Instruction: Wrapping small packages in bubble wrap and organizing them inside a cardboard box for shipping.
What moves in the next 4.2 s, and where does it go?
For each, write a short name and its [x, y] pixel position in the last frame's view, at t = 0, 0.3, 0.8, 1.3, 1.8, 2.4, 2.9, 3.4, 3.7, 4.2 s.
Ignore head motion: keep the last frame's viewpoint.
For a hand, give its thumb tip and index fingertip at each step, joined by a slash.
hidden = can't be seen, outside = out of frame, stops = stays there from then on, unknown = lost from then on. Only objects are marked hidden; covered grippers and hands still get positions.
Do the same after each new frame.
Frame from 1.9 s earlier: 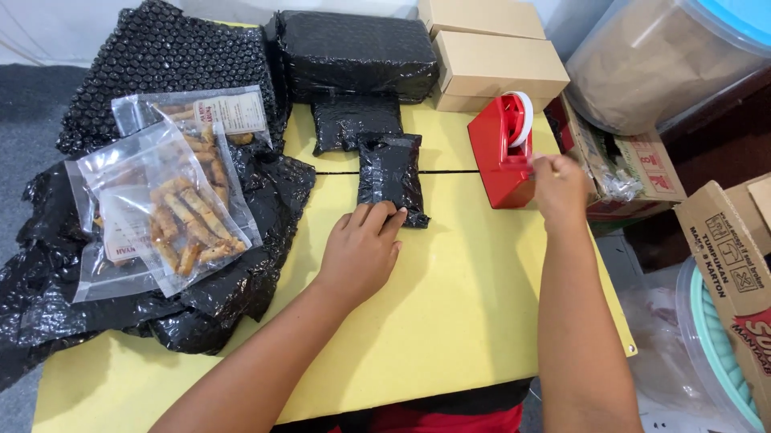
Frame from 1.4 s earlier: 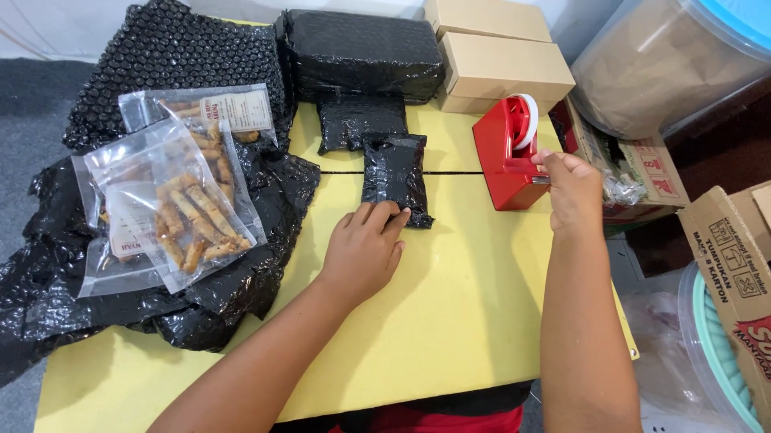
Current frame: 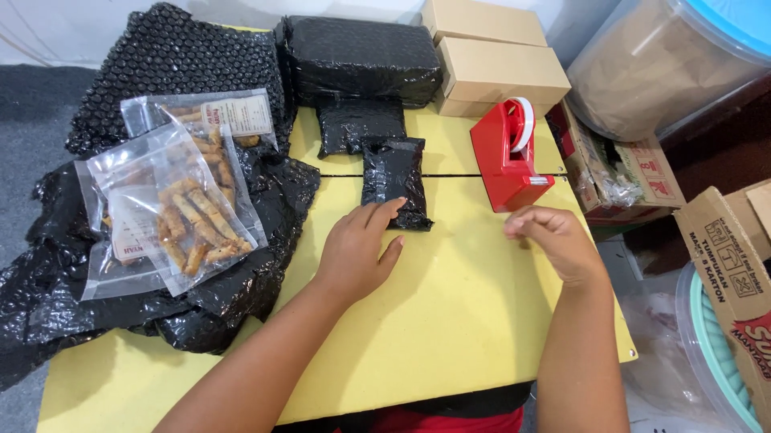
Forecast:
strip of clear tape: [520, 236] [417, 206] [388, 209] [429, 174] [423, 188] [437, 185] [425, 188] [423, 189] stops
left hand: [397, 238]/[401, 205] [390, 222]/[393, 206] [384, 208]/[387, 201] [411, 187]/[413, 181] [404, 199]/[410, 195] [410, 204]/[424, 190] [410, 201]/[419, 185] stops
right hand: [515, 226]/[508, 233] [428, 216]/[424, 224] [391, 215]/[388, 219] [437, 187]/[442, 159] [423, 188]/[428, 177] [445, 179]/[445, 179] [429, 189]/[430, 189] [427, 191]/[426, 190] [423, 191]/[424, 191] [420, 192]/[421, 190]

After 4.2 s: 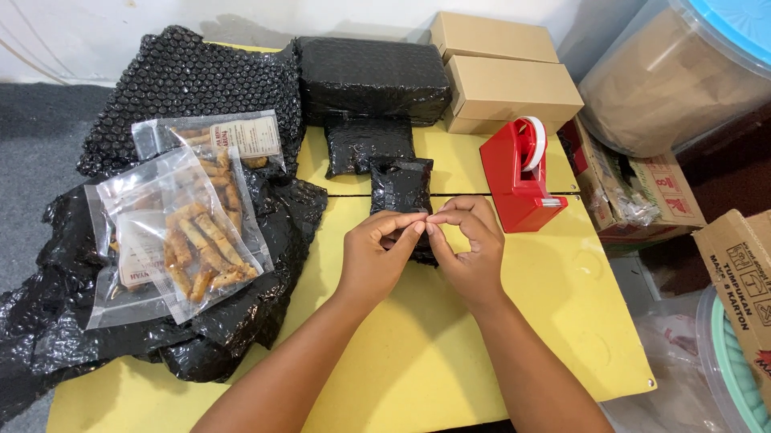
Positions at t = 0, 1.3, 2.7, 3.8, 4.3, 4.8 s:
strip of clear tape: [426, 219] [423, 212] [418, 220] [437, 213] [431, 249] [435, 232]
left hand: [420, 225]/[424, 212] [403, 216]/[428, 211] [414, 243]/[414, 223] [409, 241]/[437, 212] [425, 267]/[427, 261] [421, 254]/[424, 239]
right hand: [428, 220]/[430, 218] [429, 217]/[429, 214] [402, 239]/[427, 198] [448, 216]/[440, 207] [444, 227]/[431, 246] [438, 231]/[441, 233]

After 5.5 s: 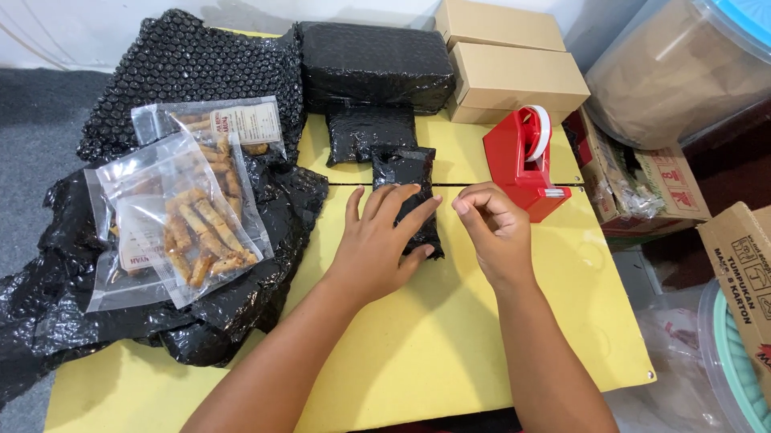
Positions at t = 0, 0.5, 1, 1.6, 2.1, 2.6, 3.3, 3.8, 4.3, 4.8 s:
strip of clear tape: [442, 200] [437, 213] [410, 162] [423, 183] [402, 188] [419, 203] [411, 205] [387, 194] [380, 200] [379, 205]
left hand: [427, 247]/[435, 201] [439, 252]/[442, 215] [400, 230]/[407, 169] [403, 244]/[419, 188] [397, 243]/[402, 193] [404, 239]/[417, 209] [393, 247]/[407, 207] [386, 233]/[388, 200] [386, 227]/[377, 206] [384, 226]/[375, 213]
right hand: [459, 204]/[460, 213] [433, 214]/[452, 207] [411, 266]/[412, 235] [417, 250]/[417, 226] [421, 236]/[420, 233] [424, 237]/[423, 232] [430, 234]/[429, 232] [435, 228]/[435, 228] [435, 223]/[435, 225] [416, 226]/[432, 225]

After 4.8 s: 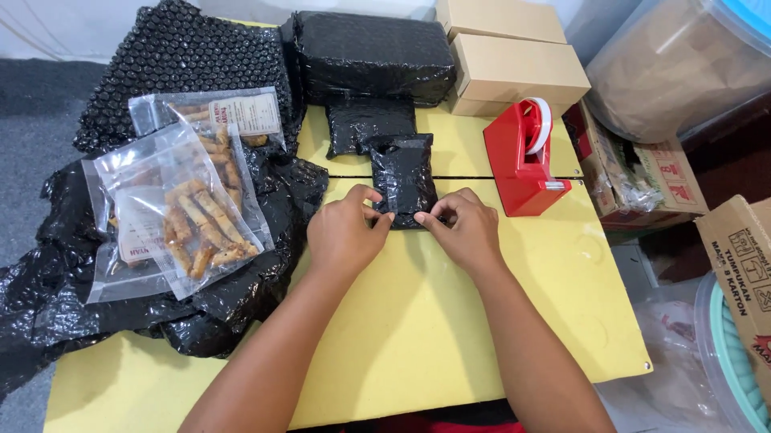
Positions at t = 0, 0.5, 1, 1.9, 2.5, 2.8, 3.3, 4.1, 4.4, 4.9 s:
small black bubble-wrapped packet: [402, 182] [411, 172] [419, 164] [419, 184] [416, 183] [413, 177] [403, 198] [409, 225] [413, 242] [415, 241]
strip of clear tape: [379, 197] [373, 172] [366, 144] [400, 161] [403, 166] [437, 158] [410, 106] hidden hidden hidden
left hand: [385, 219]/[376, 206] [383, 217]/[362, 182] [389, 206]/[361, 151] [402, 216]/[400, 162] [399, 216]/[396, 167] [383, 207]/[387, 166] [375, 186]/[363, 145] [376, 197]/[382, 176] [387, 203]/[402, 194] [389, 208]/[382, 158]
right hand: [417, 219]/[433, 218] [422, 213]/[444, 206] [434, 199]/[451, 197] [401, 157]/[399, 151] [408, 167]/[412, 166] [452, 160]/[455, 147] [406, 185]/[432, 105] [456, 160]/[468, 131] [440, 162]/[458, 127] [426, 191]/[451, 143]

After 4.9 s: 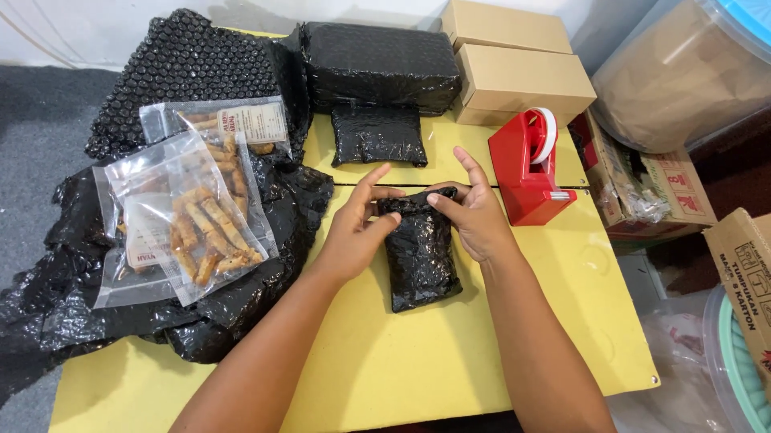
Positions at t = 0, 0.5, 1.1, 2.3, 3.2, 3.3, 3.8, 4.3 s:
small black bubble-wrapped packet: [419, 250] [422, 244] [416, 260] [397, 222] [397, 215] stops
left hand: [394, 217]/[388, 167] [389, 209]/[396, 185] [396, 210]/[397, 199] [393, 277]/[396, 263] [393, 265]/[384, 253] [392, 258]/[388, 251] [385, 242]/[362, 216] [388, 243]/[365, 208]
right hand: [431, 201]/[456, 152] [430, 200]/[458, 146] [423, 209]/[444, 151] [429, 267]/[426, 221] [425, 258]/[433, 212] [422, 255]/[430, 212] [426, 253]/[450, 201] [440, 234]/[462, 192]

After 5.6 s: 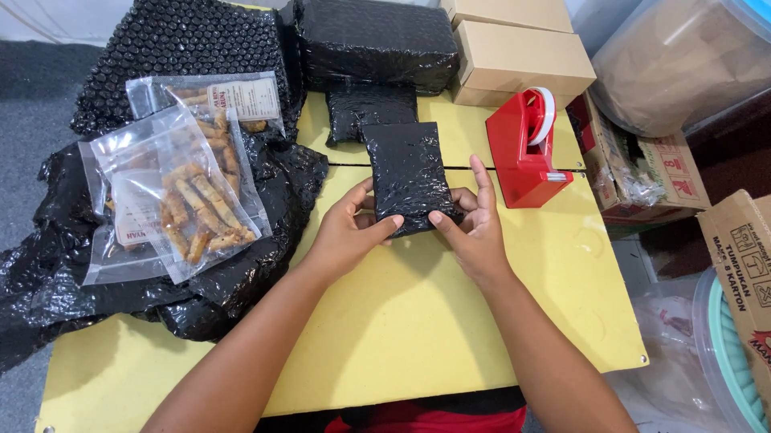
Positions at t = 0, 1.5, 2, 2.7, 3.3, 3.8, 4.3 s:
small black bubble-wrapped packet: [408, 178] [418, 182] [399, 175] [382, 180] stops
left hand: [401, 221]/[383, 177] [426, 251]/[396, 194] [368, 193]/[370, 172] [359, 226]/[373, 207] [372, 236]/[375, 228] [377, 224]/[371, 217] [376, 227]/[376, 217]
right hand: [432, 214]/[477, 159] [429, 212]/[515, 149] [458, 189]/[528, 134] [411, 226]/[395, 196] [407, 238]/[411, 170] [405, 229]/[425, 164] [406, 220]/[420, 166]

